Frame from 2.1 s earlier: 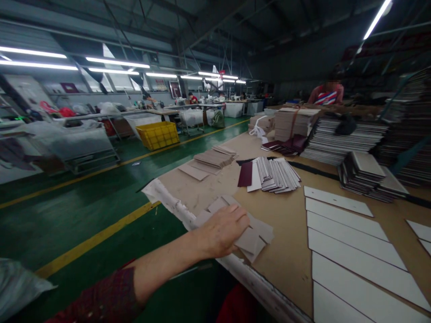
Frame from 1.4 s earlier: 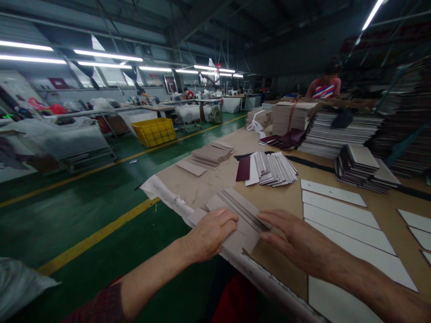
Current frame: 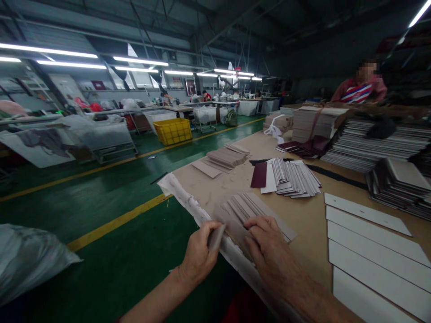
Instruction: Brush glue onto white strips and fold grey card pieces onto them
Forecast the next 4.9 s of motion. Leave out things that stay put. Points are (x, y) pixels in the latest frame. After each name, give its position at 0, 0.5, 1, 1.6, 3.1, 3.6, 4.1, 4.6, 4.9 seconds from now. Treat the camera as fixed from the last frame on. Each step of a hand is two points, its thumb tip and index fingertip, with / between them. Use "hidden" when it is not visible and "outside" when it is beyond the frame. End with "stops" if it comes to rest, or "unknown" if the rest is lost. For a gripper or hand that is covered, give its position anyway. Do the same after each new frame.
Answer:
stack of grey card pieces: (248, 220) (235, 222) (251, 221) (245, 225) (290, 200) (241, 211) (245, 214) (249, 219) (251, 221)
left hand: (219, 231)/(221, 227) (198, 194)/(209, 201) (225, 193)/(228, 199) (239, 237)/(233, 217) (258, 238)/(272, 221) (220, 184)/(225, 184) (230, 224)/(243, 188) (232, 225)/(242, 207) (231, 223)/(240, 207)
right hand: (251, 236)/(245, 242) (254, 219)/(248, 226) (239, 250)/(232, 219) (257, 239)/(266, 217) (294, 215)/(289, 196) (269, 229)/(254, 205) (258, 239)/(250, 209) (261, 250)/(262, 210) (271, 257)/(266, 208)

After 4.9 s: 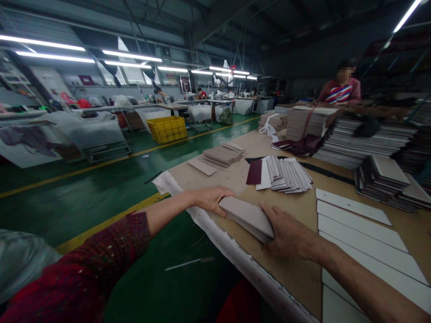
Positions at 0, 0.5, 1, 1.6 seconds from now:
stack of grey card pieces: (246, 217) (253, 222) (252, 218) (254, 226)
left hand: (227, 220)/(235, 204) (230, 209)/(232, 184) (230, 218)/(243, 188) (230, 222)/(261, 211)
right hand: (266, 250)/(261, 205) (293, 212)/(294, 203) (263, 241)/(278, 207) (261, 259)/(266, 208)

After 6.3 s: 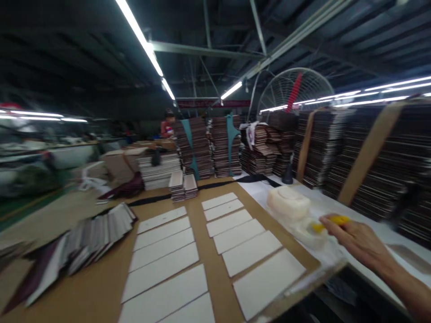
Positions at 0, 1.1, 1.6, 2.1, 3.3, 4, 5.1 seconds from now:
yellow-handled glue brush: (328, 223) hidden hidden (310, 190) (222, 197) hidden (228, 204)

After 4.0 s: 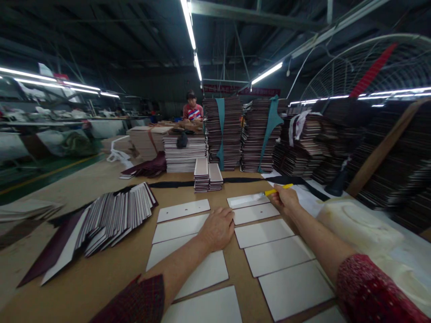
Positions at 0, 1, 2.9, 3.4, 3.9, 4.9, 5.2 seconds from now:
yellow-handled glue brush: hidden (260, 206) (299, 201) hidden hidden (284, 214) (267, 221)
left hand: (233, 223)/(235, 220) (230, 226)/(233, 229) (229, 225)/(234, 227) (236, 262)/(246, 257) (240, 259)/(246, 254) (239, 258)/(244, 256) (239, 259)/(244, 258)

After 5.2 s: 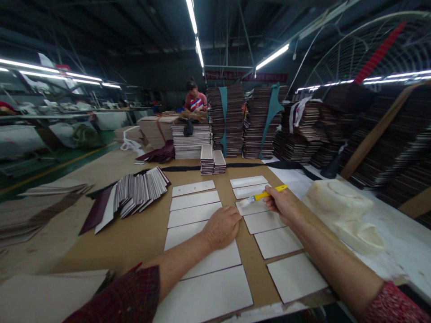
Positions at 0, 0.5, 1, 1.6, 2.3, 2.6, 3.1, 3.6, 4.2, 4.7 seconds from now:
yellow-handled glue brush: (263, 196) (263, 198) (283, 193) (301, 191) (285, 212) (277, 214) (297, 209) (315, 205) (322, 228) (297, 237)
left hand: (238, 222)/(242, 223) (239, 223)/(242, 222) (238, 223)/(243, 222) (238, 222)/(243, 221) (243, 245)/(252, 235) (245, 245)/(253, 236) (244, 245)/(252, 237) (244, 245)/(252, 237) (258, 284)/(271, 269) (263, 284)/(273, 272)
right hand: (265, 186)/(263, 192) (265, 188)/(264, 194) (283, 184)/(283, 191) (301, 181)/(302, 191) (287, 202)/(286, 209) (278, 204)/(277, 212) (297, 199)/(298, 207) (314, 196)/(316, 206) (322, 218)/(323, 225) (297, 224)/(299, 233)

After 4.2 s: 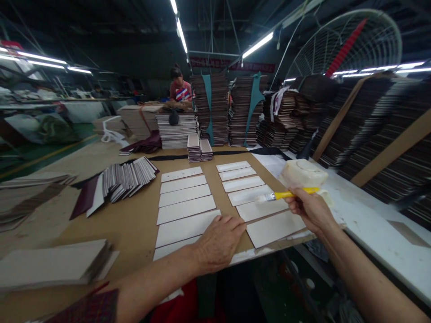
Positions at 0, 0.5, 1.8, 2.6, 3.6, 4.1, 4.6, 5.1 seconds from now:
yellow-handled glue brush: (286, 195) (268, 204) (308, 204) (286, 225) (326, 210) (242, 169) (187, 165) (179, 170)
left hand: (236, 240)/(247, 229) (240, 240)/(249, 231) (243, 245)/(253, 235) (254, 269)/(261, 254) (256, 273)/(263, 256) (164, 195)/(173, 194) (163, 194)/(169, 192) (162, 194)/(167, 192)
right hand: (286, 187)/(288, 193) (268, 194)/(270, 201) (310, 195)/(310, 202) (286, 213)/(288, 222) (332, 202)/(334, 207) (243, 166)/(242, 165) (186, 159)/(187, 163) (177, 164)/(179, 167)

